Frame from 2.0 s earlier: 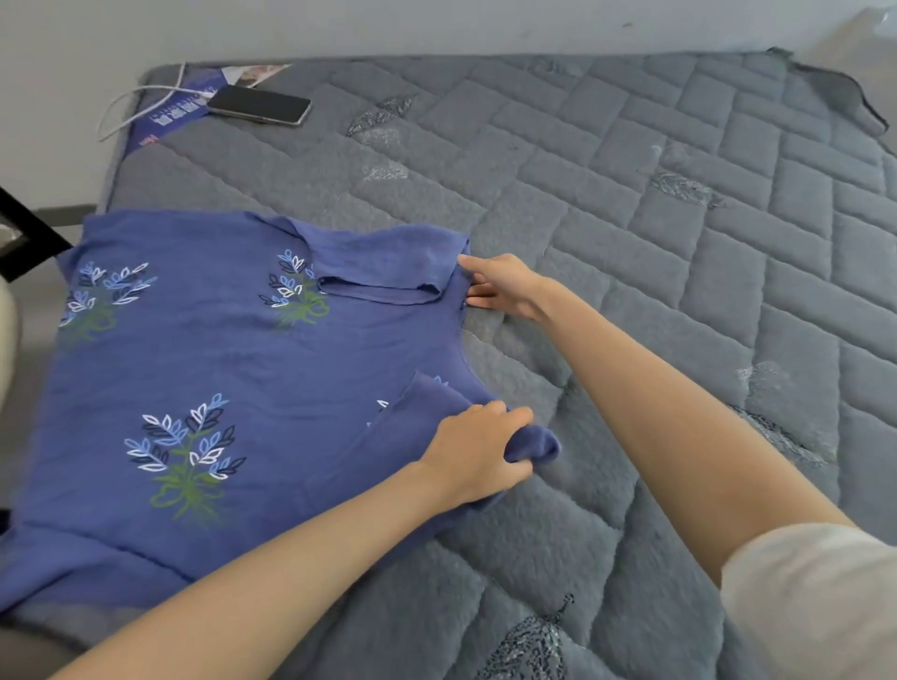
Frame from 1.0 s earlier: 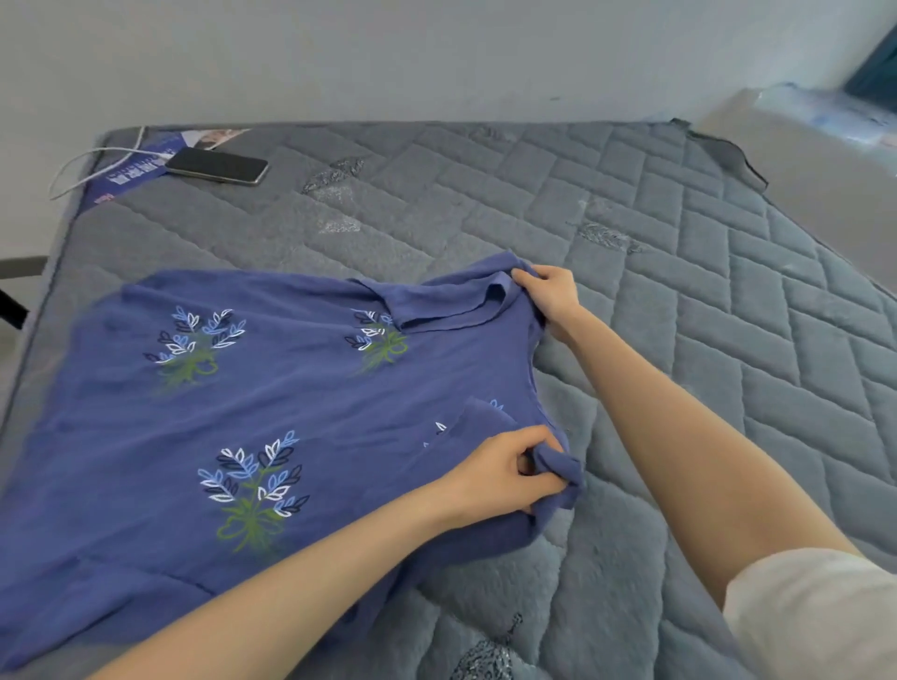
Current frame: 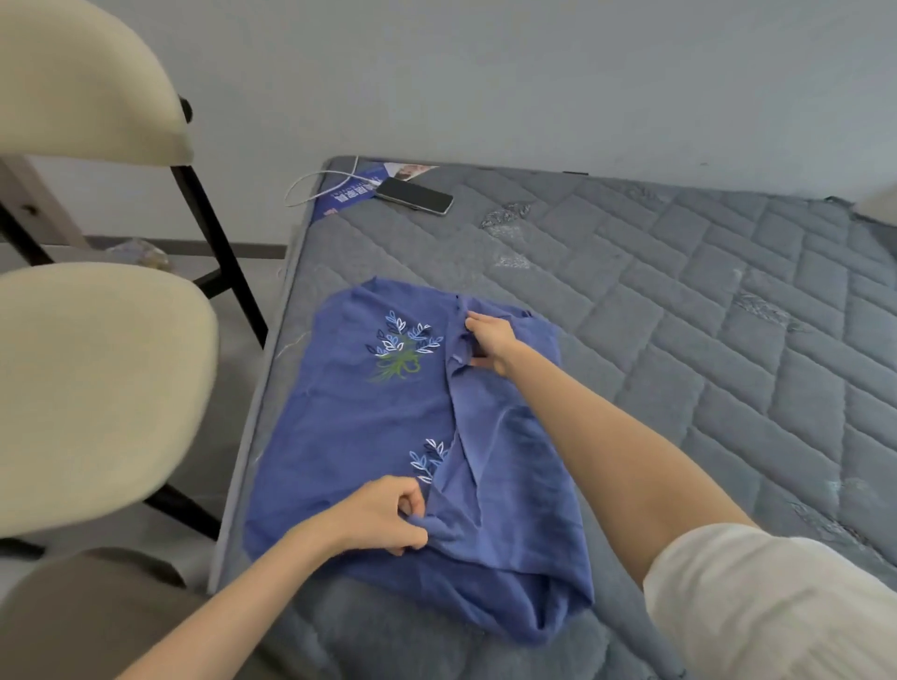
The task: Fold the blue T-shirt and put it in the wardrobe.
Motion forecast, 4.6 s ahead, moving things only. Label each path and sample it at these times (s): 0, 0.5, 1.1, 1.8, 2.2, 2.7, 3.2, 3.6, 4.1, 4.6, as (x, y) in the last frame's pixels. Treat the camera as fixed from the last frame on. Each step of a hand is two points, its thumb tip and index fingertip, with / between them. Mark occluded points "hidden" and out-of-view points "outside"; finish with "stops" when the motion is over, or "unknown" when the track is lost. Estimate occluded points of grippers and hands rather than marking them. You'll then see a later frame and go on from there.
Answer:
blue T-shirt with floral print: (413, 456) (417, 450) (422, 450) (425, 460) (426, 460) (431, 456) (426, 437) (424, 440) (417, 445) (427, 449)
left hand: (417, 537)/(416, 521) (473, 509)/(450, 455) (423, 472)/(412, 488) (404, 497)/(396, 479) (426, 437)/(422, 437) (445, 393)/(434, 380) (419, 334)/(417, 332) (436, 349)/(428, 328) (571, 463)/(519, 438) (578, 523)/(533, 490)
right hand: (467, 324)/(458, 323) (514, 355)/(501, 352) (535, 589)/(530, 524) (560, 604)/(553, 599) (527, 455)/(516, 450) (474, 353)/(464, 325) (488, 298)/(475, 301) (494, 314)/(478, 295) (534, 342)/(546, 361) (552, 343)/(568, 351)

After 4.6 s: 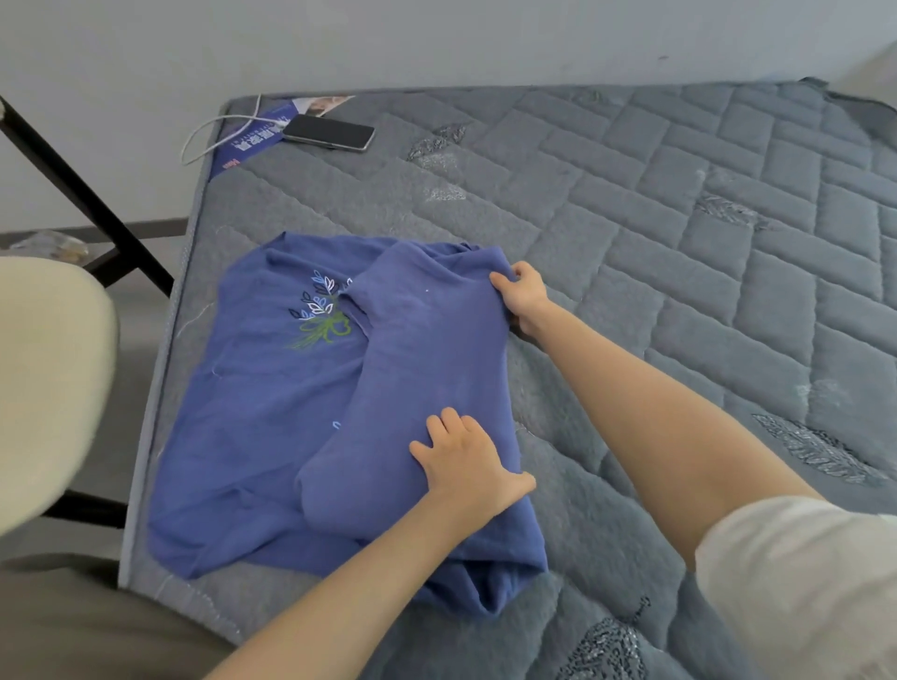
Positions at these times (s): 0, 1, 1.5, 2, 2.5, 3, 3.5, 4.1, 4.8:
blue T-shirt with floral print: (357, 414) (287, 403) (270, 410) (257, 403) (263, 402) (266, 409) (266, 409) (262, 409) (224, 283)
left hand: (527, 470)/(474, 442) (264, 421)/(270, 402) (198, 457)/(194, 452) (214, 447)/(173, 414) (323, 500)/(291, 505) (264, 424)/(232, 463) (254, 372)/(244, 388) (224, 367)/(204, 335) (122, 201)/(118, 169)
right hand: (491, 277)/(508, 284) (337, 184)/(356, 190) (231, 253)/(227, 245) (303, 302)/(295, 292) (340, 317)/(351, 328) (338, 322)/(359, 345) (292, 395)/(304, 385) (321, 363)/(343, 340) (310, 195)/(306, 186)

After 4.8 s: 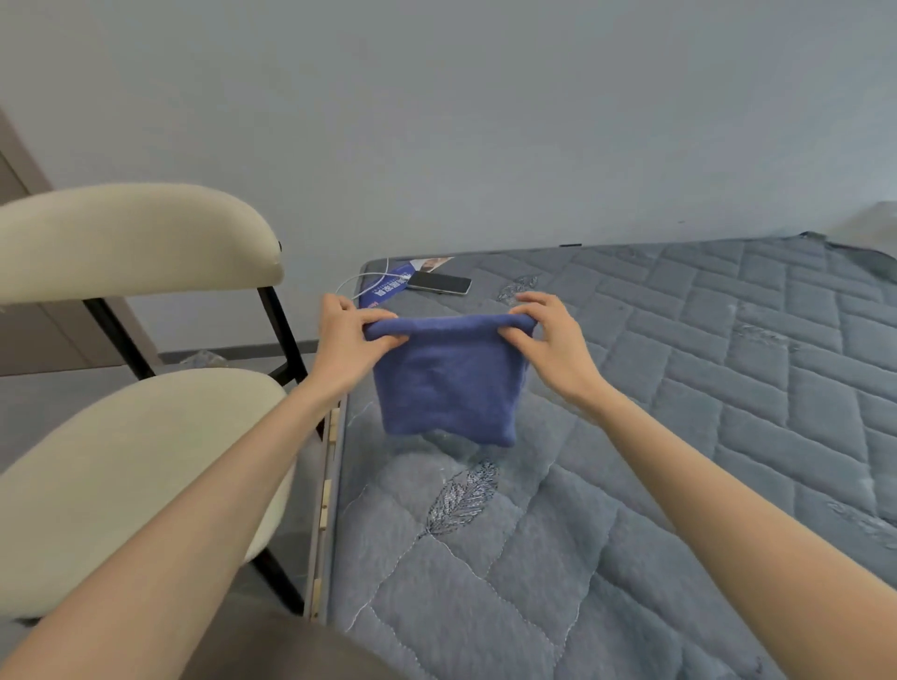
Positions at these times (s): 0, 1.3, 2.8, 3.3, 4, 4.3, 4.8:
blue T-shirt with floral print: (448, 379) (471, 522) (331, 457) outside hidden hidden hidden
left hand: (404, 333)/(403, 317) (427, 434)/(415, 451) (261, 403)/(250, 390) outside unknown
right hand: (505, 330)/(501, 324) (516, 430)/(527, 440) (364, 376)/(372, 351) outside unknown

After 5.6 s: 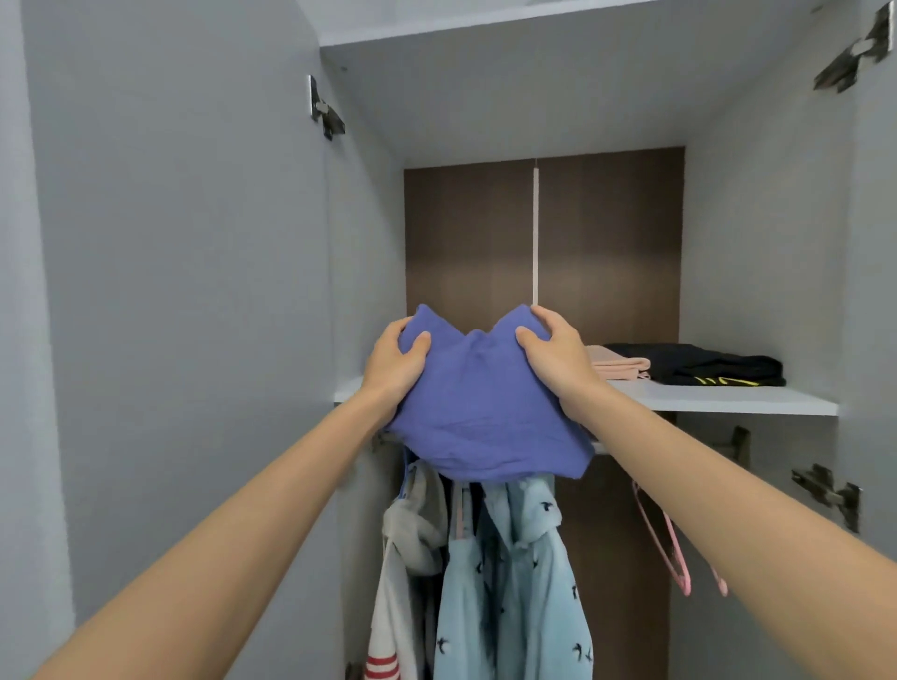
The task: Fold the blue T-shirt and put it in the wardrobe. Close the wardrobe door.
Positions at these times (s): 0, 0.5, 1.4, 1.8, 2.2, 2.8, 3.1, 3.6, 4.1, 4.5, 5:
blue T-shirt with floral print: (484, 400) (447, 338) (413, 361) (415, 363) (413, 355) (426, 345) stops
plain grey wardrobe door: (189, 407) (189, 407) (189, 407) (189, 407) (189, 407) (189, 407) (189, 407) (189, 407) (189, 407) (189, 407) (210, 490)
left hand: (425, 331)/(422, 318) (416, 293)/(418, 291) (400, 321)/(402, 320) (413, 342)/(409, 339) (411, 314)/(409, 311) (404, 296)/(406, 282) (406, 319)/(406, 301) (368, 349)/(370, 315) outside outside/(26, 496) (33, 590)/(77, 498)
right hand: (524, 326)/(530, 301) (478, 300)/(483, 287) (452, 325)/(453, 317) (430, 350)/(438, 348) (442, 334)/(444, 337) (462, 337)/(457, 324) (481, 366)/(479, 351) (524, 443)/(514, 413) (338, 655)/(333, 580) outside/(140, 601) outside/(167, 571)

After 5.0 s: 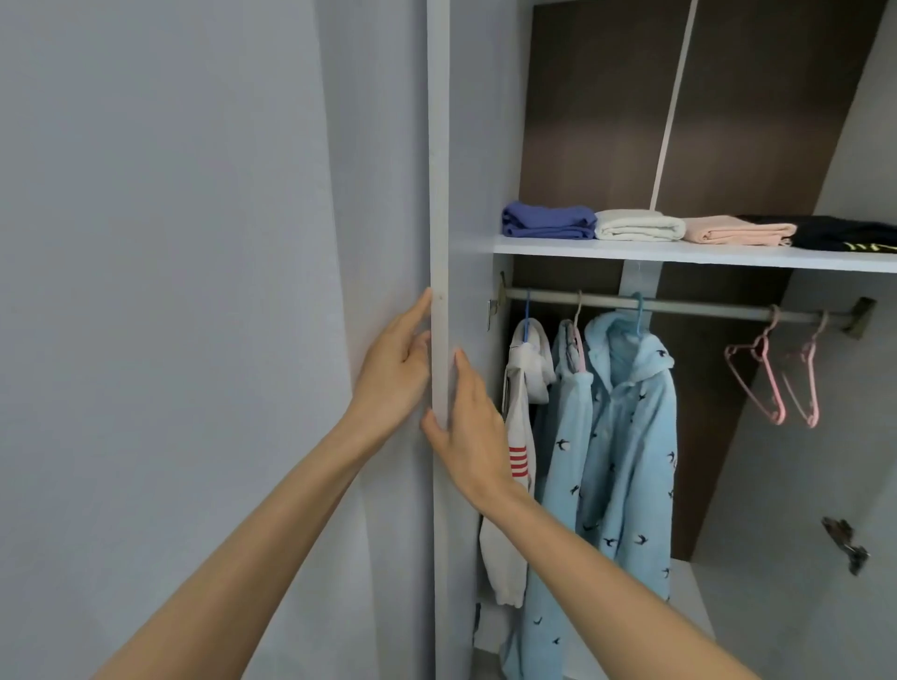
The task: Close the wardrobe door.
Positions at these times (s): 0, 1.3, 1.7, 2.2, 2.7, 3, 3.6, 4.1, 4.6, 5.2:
plain grey wardrobe door: (467, 301) (558, 292) (553, 290) (556, 288) (566, 288) (563, 326) stops
left hand: (424, 336)/(433, 284) (647, 351)/(690, 300) (639, 351)/(685, 293) (638, 352)/(666, 293) (645, 343)/(662, 301) (670, 363)/(673, 320) (752, 443)/(754, 386) outside outside outside
right hand: (426, 406)/(460, 348) (695, 364)/(694, 342) (693, 344)/(692, 329) (684, 336)/(685, 323) (700, 343)/(702, 329) (730, 368)/(726, 351) (876, 463)/(851, 429) outside outside outside

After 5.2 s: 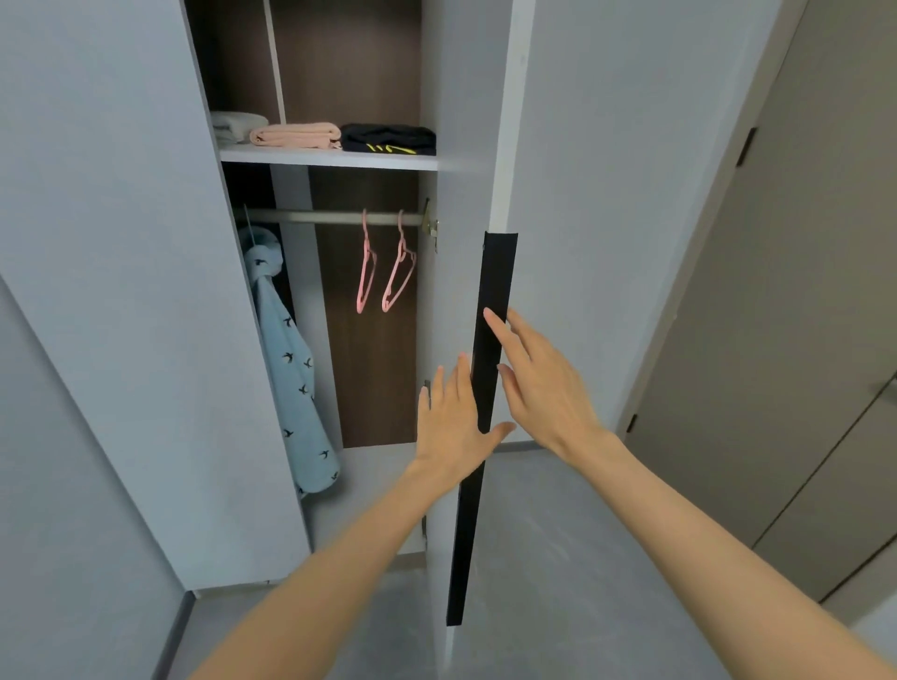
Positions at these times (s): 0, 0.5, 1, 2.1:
grey wardrobe door with black handle: (467, 266) (430, 271) (390, 254) (404, 237)
left hand: (515, 417)/(462, 350) (439, 408)/(410, 369) (302, 372)/(285, 352) (252, 298)/(209, 260)
right hand: (500, 364)/(492, 307) (437, 362)/(426, 304) (281, 321)/(264, 277) (261, 274)/(243, 232)

